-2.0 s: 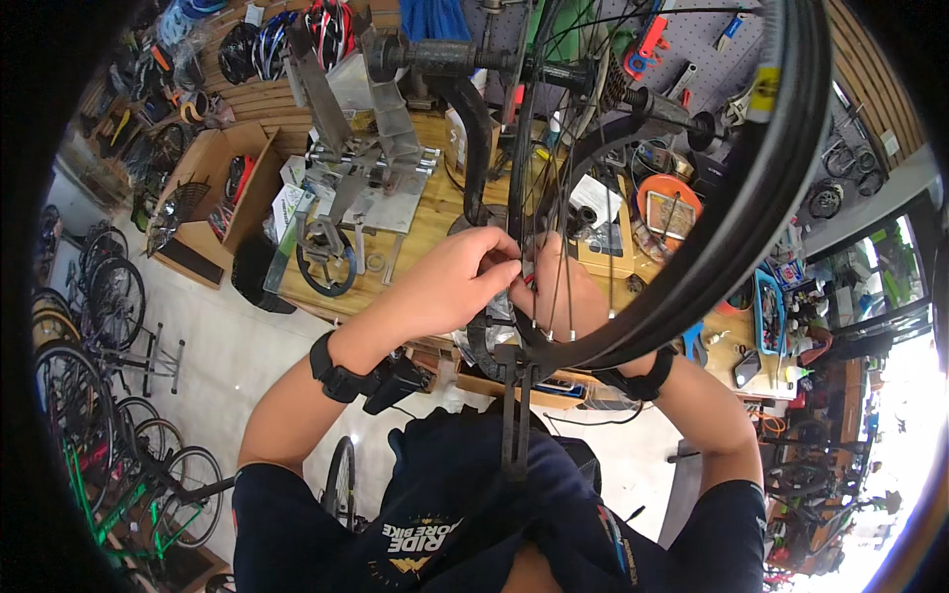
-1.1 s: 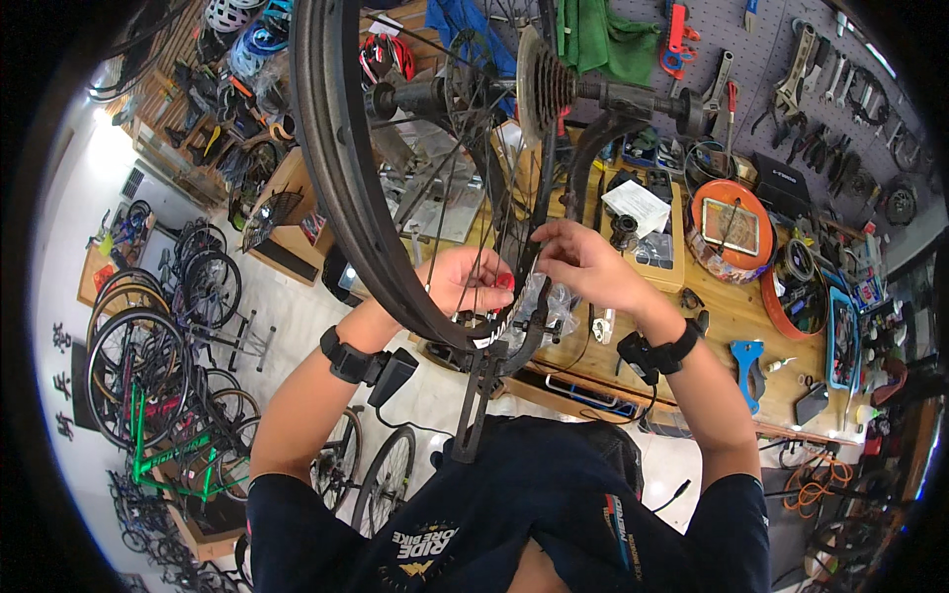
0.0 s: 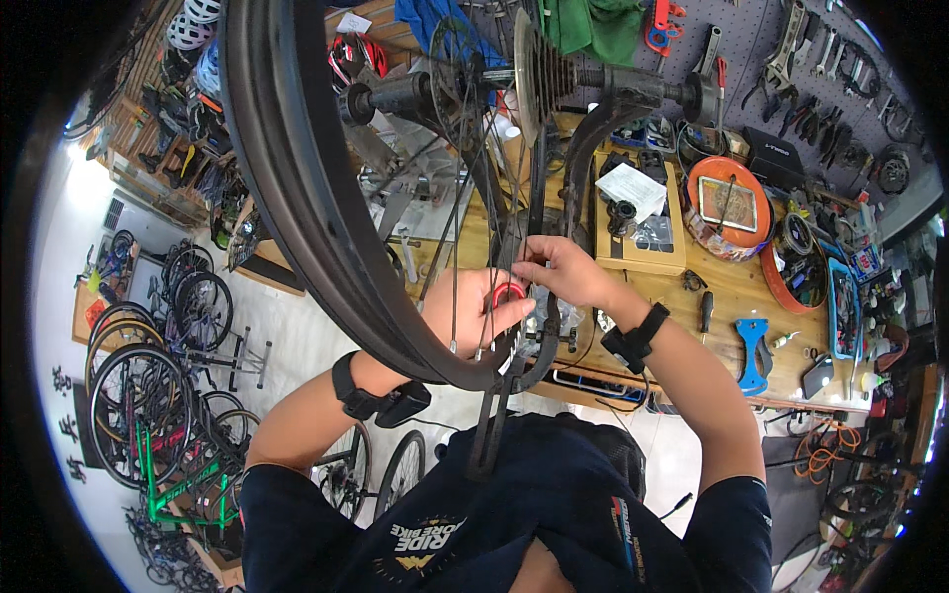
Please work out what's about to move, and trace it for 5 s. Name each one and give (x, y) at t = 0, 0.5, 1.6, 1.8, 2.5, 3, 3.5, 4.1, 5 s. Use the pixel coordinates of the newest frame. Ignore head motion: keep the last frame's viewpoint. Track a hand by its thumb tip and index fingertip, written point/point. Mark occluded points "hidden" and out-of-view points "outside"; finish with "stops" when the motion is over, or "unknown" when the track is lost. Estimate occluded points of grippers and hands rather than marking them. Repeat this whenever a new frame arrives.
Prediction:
black spoked bicycle wheel: (400, 170) (469, 174) (598, 165) (589, 164) (568, 177) (605, 172) (620, 151) (613, 110) (530, 169)
red spoke wrench: (507, 295) (517, 296) (517, 280) (513, 284) (484, 244) (514, 295) hidden hidden hidden
left hand: (527, 309)/(513, 303) (492, 308)/(519, 296) (535, 287)/(518, 295) (539, 296)/(530, 282) (454, 234)/(531, 237) (517, 298)/(533, 303) (536, 291)/(538, 272) (546, 264)/(537, 243) (436, 241)/(503, 213)
right hand: (515, 269)/(522, 270) (512, 292)/(512, 295) (522, 262)/(532, 259) (529, 262)/(539, 258) (501, 296)/(515, 309) (524, 300)/(526, 300) (518, 283)/(526, 271) (545, 273)/(548, 261) (685, 356)/(688, 343)

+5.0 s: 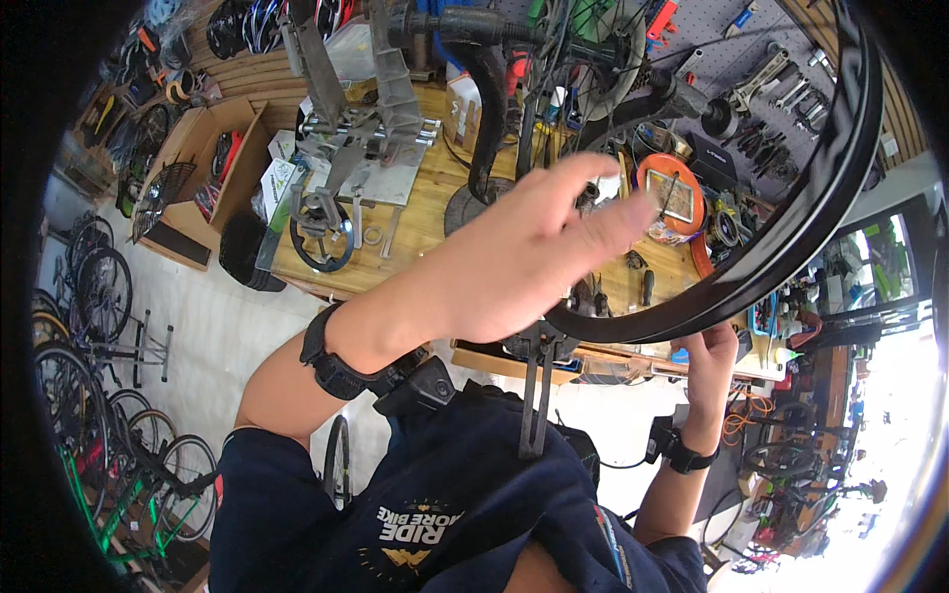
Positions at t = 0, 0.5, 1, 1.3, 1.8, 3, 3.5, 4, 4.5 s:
black spoked bicycle wheel: (697, 156) (670, 147) (671, 146) (671, 142) (659, 142) (633, 202) (615, 191) (556, 148) (543, 144)
red spoke wrench: hidden (674, 378) (687, 372) (683, 378) (688, 385) (688, 398) (684, 395) stops
left hand: (633, 192)/(599, 176) (584, 250)/(547, 171) (604, 220)/(591, 216) (614, 254)/(572, 204) (557, 186)/(542, 178) (613, 161)/(626, 170) (605, 189)/(593, 185) (567, 276)/(538, 203) (532, 170)/(558, 210)
right hand: (685, 320)/(685, 310) (684, 374)/(683, 366) (699, 367)/(696, 362) (694, 372)/(692, 368) (699, 380)/(696, 376) (697, 395)/(696, 391) (696, 391)/(692, 389) stops

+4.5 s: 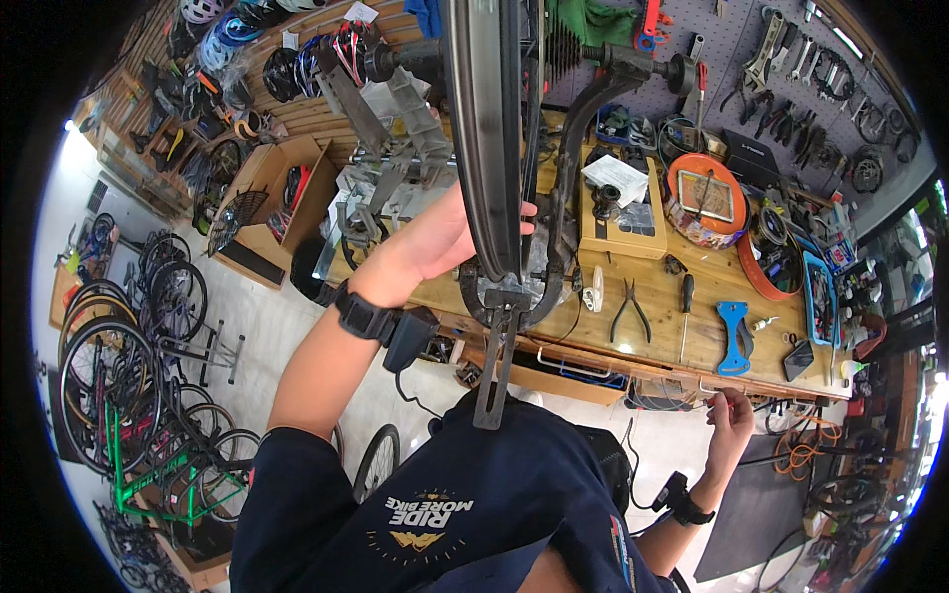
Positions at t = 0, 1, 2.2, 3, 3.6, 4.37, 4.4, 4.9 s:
black spoked bicycle wheel: (492, 133) (498, 114) (427, 103) (444, 132) (517, 124) (437, 125) (437, 124) (441, 114)
red spoke wrench: (710, 402) hidden (707, 356) (572, 212) (552, 226) (519, 241) stops
left hand: (481, 155)/(526, 192) (499, 247)/(533, 146) (527, 210)/(523, 209) (460, 96)/(484, 120) (504, 127)/(498, 124) (507, 215)/(511, 189) stops
right hand: (723, 395)/(721, 392) (723, 399)/(721, 397) (702, 360)/(707, 342) (577, 196)/(569, 198) (547, 228)/(541, 215) (522, 235)/(507, 231) (523, 233)/(507, 230) (523, 224)/(504, 229)

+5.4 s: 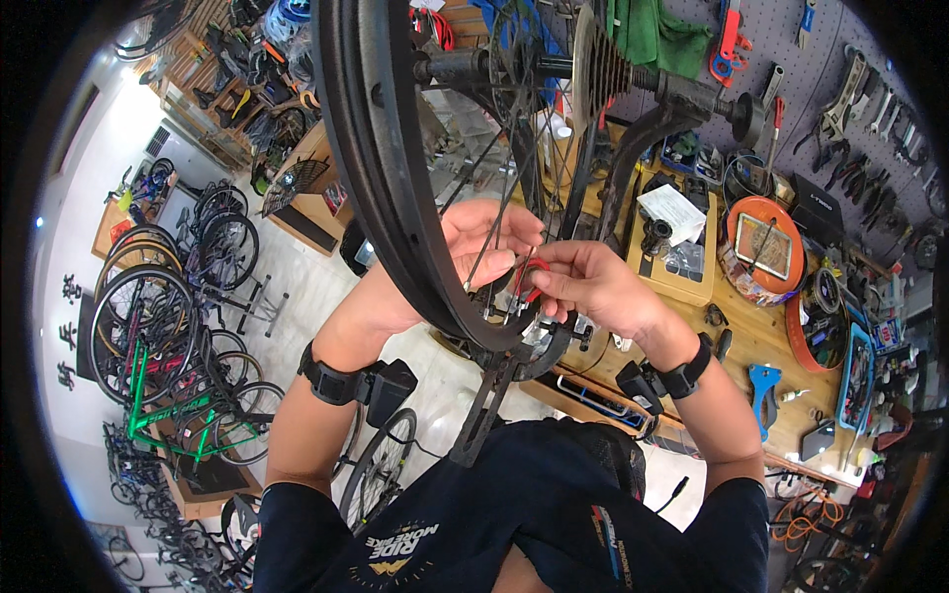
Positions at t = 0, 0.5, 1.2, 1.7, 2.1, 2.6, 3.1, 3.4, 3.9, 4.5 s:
black spoked bicycle wheel: (460, 156) (460, 157) (469, 145) (478, 139) (485, 128) (484, 141) (470, 142) (472, 140) (467, 145) (465, 146)
red spoke wrench: (532, 277) (523, 278) (523, 280) (528, 281) (529, 273) (537, 256) (539, 265) (535, 260) (541, 268) (545, 283)
left hand: (508, 261)/(529, 222) (510, 257)/(534, 222) (509, 248)/(529, 213) (514, 255)/(532, 220) (427, 217)/(471, 198) (496, 340)/(484, 296) (495, 334)/(483, 281) (498, 340)/(484, 286) (483, 337)/(471, 271) (488, 347)/(477, 276)
right hand: (536, 275)/(521, 272) (534, 275)/(509, 271) (519, 283)/(505, 278) (525, 278)/(506, 281) (501, 283)/(524, 263) (527, 264)/(531, 263) (515, 279)/(535, 282) (513, 269)/(535, 254) (514, 277)/(541, 287) (541, 283)/(527, 283)

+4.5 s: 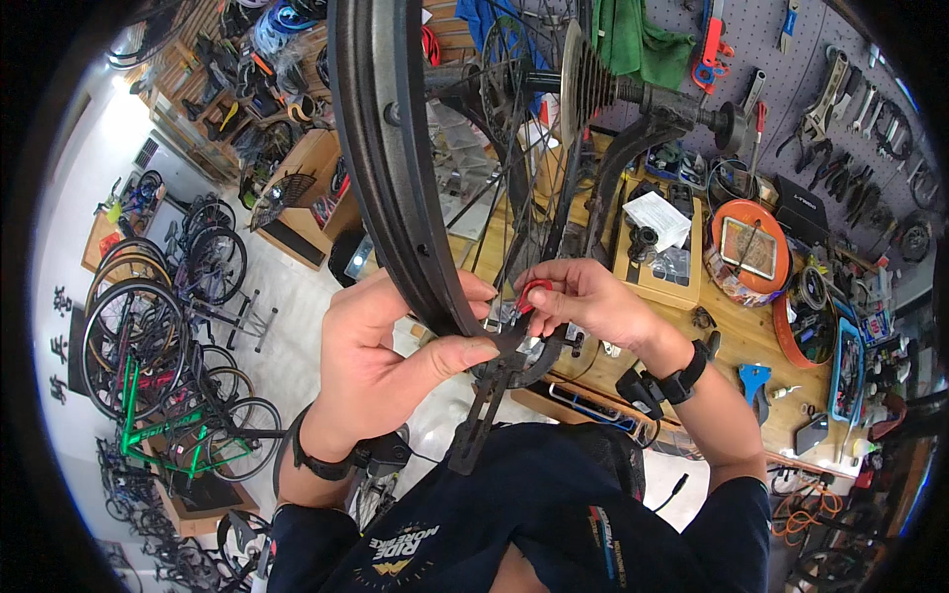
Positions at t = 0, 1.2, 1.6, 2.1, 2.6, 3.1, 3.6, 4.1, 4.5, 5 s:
black spoked bicycle wheel: (460, 163) (471, 165) (475, 141) (469, 129) (475, 143) (471, 149) (469, 158) (473, 168) (465, 171) (468, 160)
red spoke wrench: (535, 294) (526, 277) (524, 289) (517, 298) (525, 292) (525, 286) (524, 291) (527, 288) (530, 288) (523, 296)
left hand: (486, 357)/(473, 289) (497, 357)/(487, 317) (487, 342)/(478, 275) (486, 346)/(473, 271) (497, 349)/(479, 299) (492, 361)/(480, 304) (494, 358)/(481, 312) (500, 363)/(488, 320) (499, 367)/(490, 327) (494, 362)/(483, 317)
right hand: (531, 294)/(518, 295) (503, 283)/(518, 274) (504, 297)/(493, 277) (511, 302)/(508, 296) (530, 303)/(501, 288) (497, 296)/(520, 295) (521, 304)/(517, 307) (526, 294)/(514, 299) (534, 281)/(522, 277) (518, 292)/(517, 281)

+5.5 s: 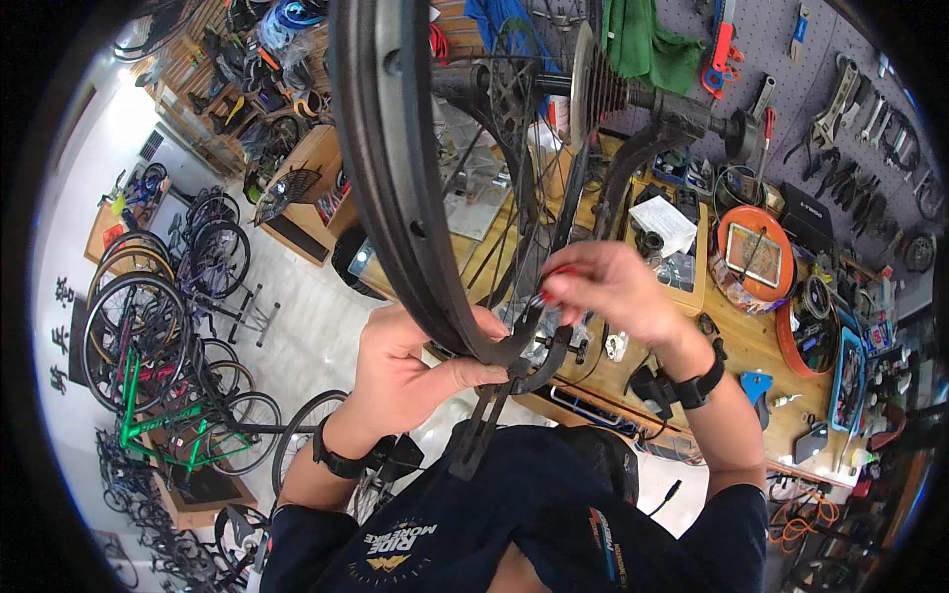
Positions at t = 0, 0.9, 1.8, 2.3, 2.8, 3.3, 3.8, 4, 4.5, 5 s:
black spoked bicycle wheel: (464, 170) (458, 173) (472, 173) (475, 172) (484, 158) (478, 160) (475, 158) (471, 155) (461, 163) (459, 161)
red spoke wrench: (558, 285) (529, 297) (543, 286) (525, 298) (518, 278) (520, 289) (523, 291) (523, 288) (523, 288) (530, 276)
left hand: (500, 374)/(497, 334) (505, 374)/(506, 334) (513, 369)/(508, 329) (507, 370)/(506, 331) (508, 370)/(509, 336) (505, 377)/(502, 335) (508, 371)/(507, 328) (508, 376)/(506, 331) (478, 370)/(452, 320) (484, 364)/(460, 324)
right hand: (551, 281)/(542, 275) (519, 304)/(517, 298) (530, 281)/(532, 285) (510, 300)/(503, 296) (499, 291)/(518, 278) (504, 310)/(510, 306) (523, 308)/(514, 310) (500, 305)/(523, 293) (514, 302)/(513, 299) (504, 296)/(522, 284)

